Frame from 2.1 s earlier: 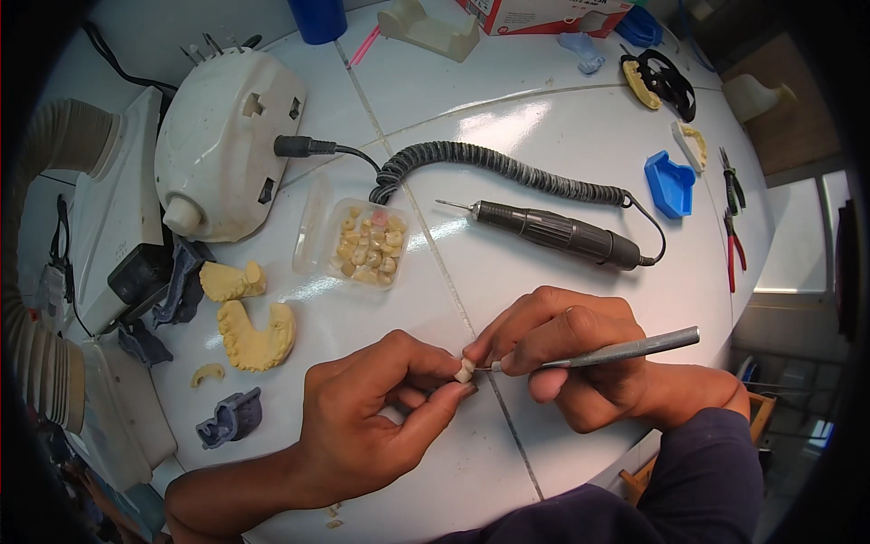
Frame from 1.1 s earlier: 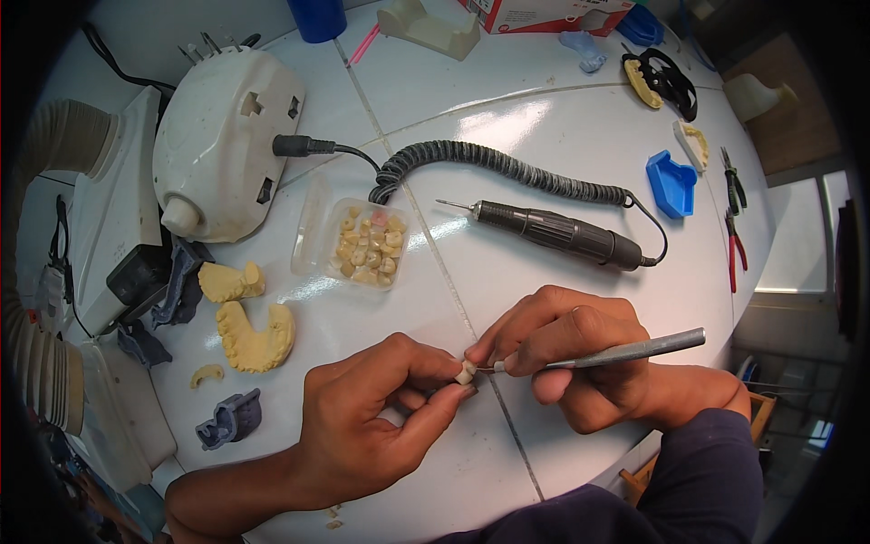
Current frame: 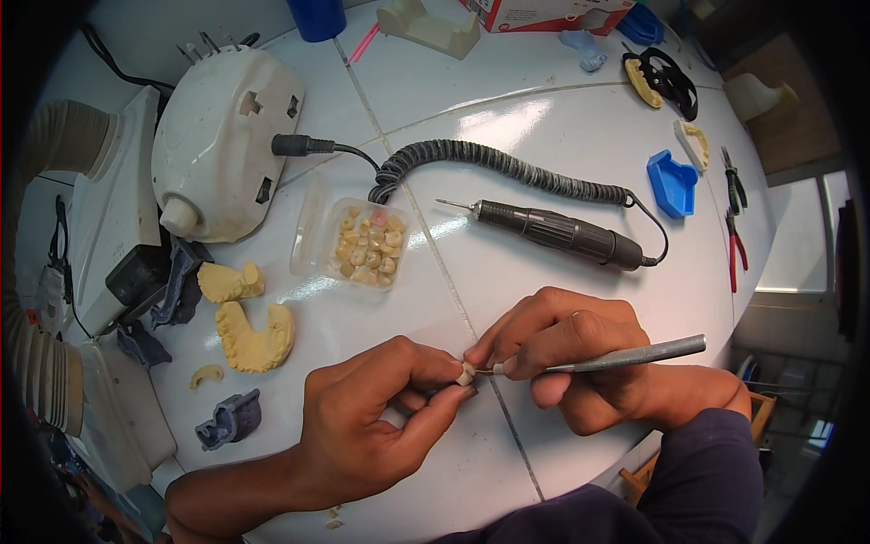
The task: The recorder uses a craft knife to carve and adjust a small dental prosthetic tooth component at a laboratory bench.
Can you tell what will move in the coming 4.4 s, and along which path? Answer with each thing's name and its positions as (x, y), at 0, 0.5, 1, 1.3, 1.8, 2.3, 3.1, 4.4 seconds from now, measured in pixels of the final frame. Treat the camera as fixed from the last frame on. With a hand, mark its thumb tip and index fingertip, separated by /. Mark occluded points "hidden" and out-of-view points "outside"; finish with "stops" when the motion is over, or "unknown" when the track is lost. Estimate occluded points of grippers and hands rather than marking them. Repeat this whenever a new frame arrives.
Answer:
silver craft knife: (601, 360) (603, 362) (603, 362) (603, 366) (598, 338) (598, 353) stops
right hand: (514, 402)/(510, 375) (518, 401)/(512, 374) (518, 407)/(512, 375) (516, 404)/(511, 374) (557, 365)/(529, 339) (519, 397)/(512, 367) (515, 396)/(512, 368) (510, 396)/(512, 371)

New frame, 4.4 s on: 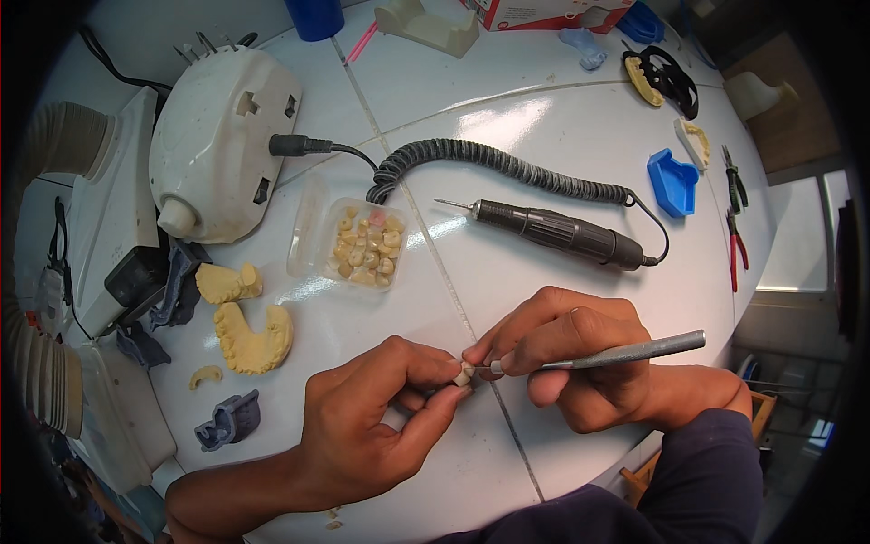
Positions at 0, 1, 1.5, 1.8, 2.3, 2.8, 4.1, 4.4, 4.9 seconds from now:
right hand: (509, 398)/(511, 371) (511, 399)/(509, 374) (512, 399)/(510, 371) (512, 400)/(510, 373) (527, 413)/(517, 373) (513, 399)/(511, 372) stops

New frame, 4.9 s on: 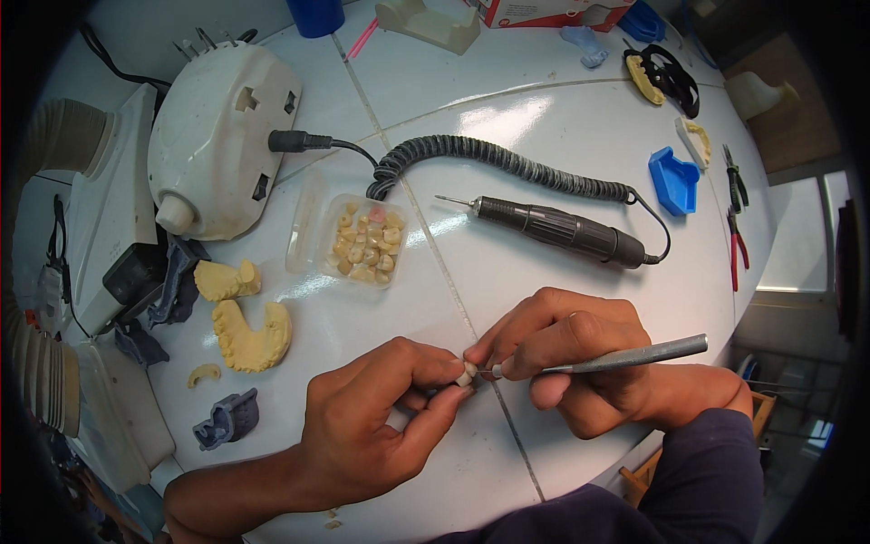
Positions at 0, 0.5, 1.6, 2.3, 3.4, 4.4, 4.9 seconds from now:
silver craft knife: (601, 362) (598, 362) (600, 358) (585, 324) (613, 273) (572, 291) (552, 318)
small ivory prosthetic tooth piece: (468, 374) (465, 375) (462, 375) (461, 350) (446, 358) (442, 362) (451, 365)
left hand: (451, 396)/(445, 372) (449, 397)/(446, 372) (455, 393)/(446, 371) (458, 366)/(446, 343) (446, 373)/(446, 343) (452, 384)/(438, 354) (435, 378)/(441, 353)
right hand: (513, 401)/(510, 374) (513, 401)/(511, 373) (510, 393)/(509, 367) (545, 347)/(514, 325) (596, 281)/(545, 292) (720, 331)/(517, 213) (549, 338)/(557, 296)

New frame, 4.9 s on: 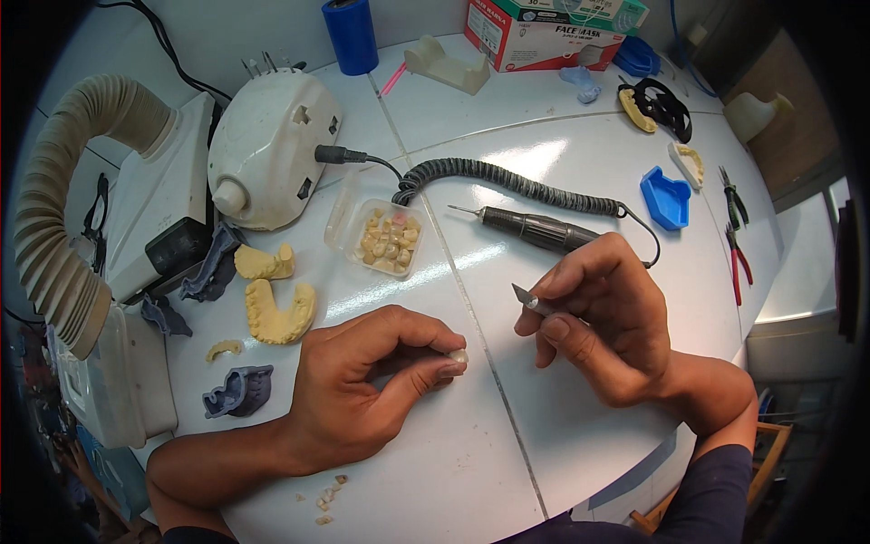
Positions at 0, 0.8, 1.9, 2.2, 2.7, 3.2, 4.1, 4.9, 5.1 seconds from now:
silver craft knife: (546, 307) (499, 378) (489, 388) (492, 387) (494, 388) (519, 363) (600, 271) (575, 341) (572, 344)
small ivory prosthetic tooth piece: (457, 358) (470, 375) (465, 391) (464, 389) (466, 392) (464, 372) (458, 361) stops
left hand: (441, 370)/(448, 345) (445, 380)/(442, 372) (448, 390)/(442, 387) (449, 391)/(446, 381) (451, 395)/(448, 385) (451, 386)/(445, 374) (446, 378)/(447, 358) (456, 383)/(456, 352) (456, 383)/(456, 354)
right hand: (545, 329)/(549, 285) (513, 381)/(470, 350) (526, 380)/(473, 369) (528, 380)/(471, 369) (530, 383)/(476, 374) (526, 370)/(502, 333) (580, 293)/(537, 280) (519, 378)/(502, 362) (514, 380)/(494, 363)

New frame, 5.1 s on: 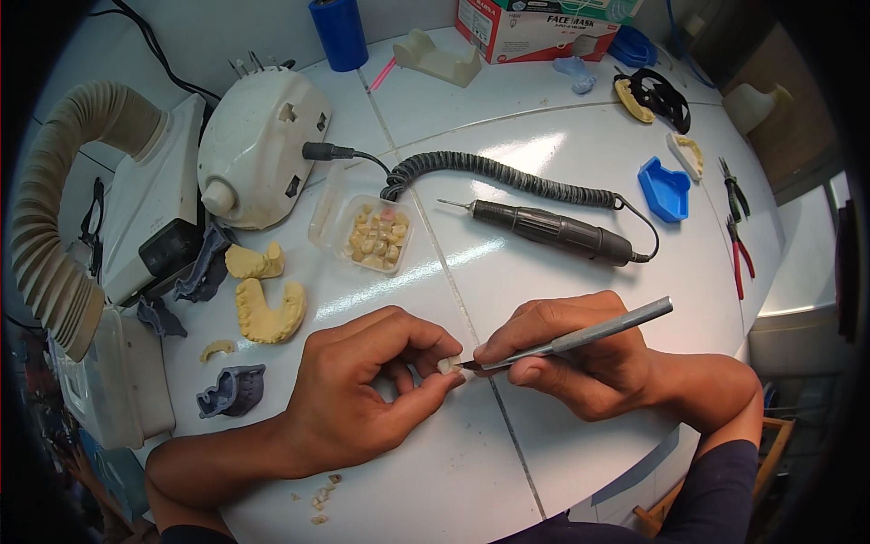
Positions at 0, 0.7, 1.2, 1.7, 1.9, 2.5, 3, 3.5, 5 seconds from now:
silver craft knife: (568, 341) (564, 346) (580, 329) (576, 302) (575, 300) (570, 298) (575, 314) (571, 345) (559, 369)
small ivory prosthetic tooth piece: (450, 366) (452, 367) (449, 364) (449, 378) stops
left hand: (450, 381)/(450, 352) (447, 381)/(454, 357) (449, 382)/(457, 347) (465, 405)/(441, 364) (463, 412)/(435, 370) (460, 413)/(430, 363) (438, 401)/(451, 366) (438, 396)/(440, 366) (438, 396)/(440, 368)
right hand: (508, 379)/(487, 361) (503, 381)/(481, 362) (525, 371)/(500, 357) (531, 338)/(506, 335) (531, 333)/(507, 330) (527, 324)/(509, 327) (527, 343)/(505, 336) (523, 379)/(510, 364) (511, 388)/(485, 369)

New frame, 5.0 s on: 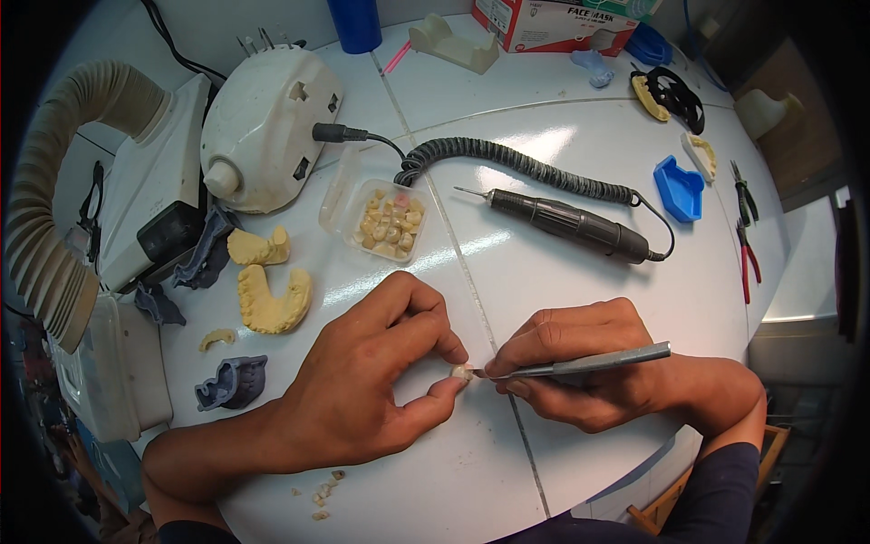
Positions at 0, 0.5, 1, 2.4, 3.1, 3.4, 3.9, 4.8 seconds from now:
silver craft knife: (574, 366) (572, 362) (573, 361) (580, 311) (583, 317) (588, 358) (574, 373) (575, 377)
right hand: (523, 384)/(498, 364) (524, 385)/(495, 365) (523, 384)/(497, 363) (532, 348)/(515, 340) (536, 336)/(512, 324) (524, 382)/(510, 363) (514, 387)/(496, 361) unknown

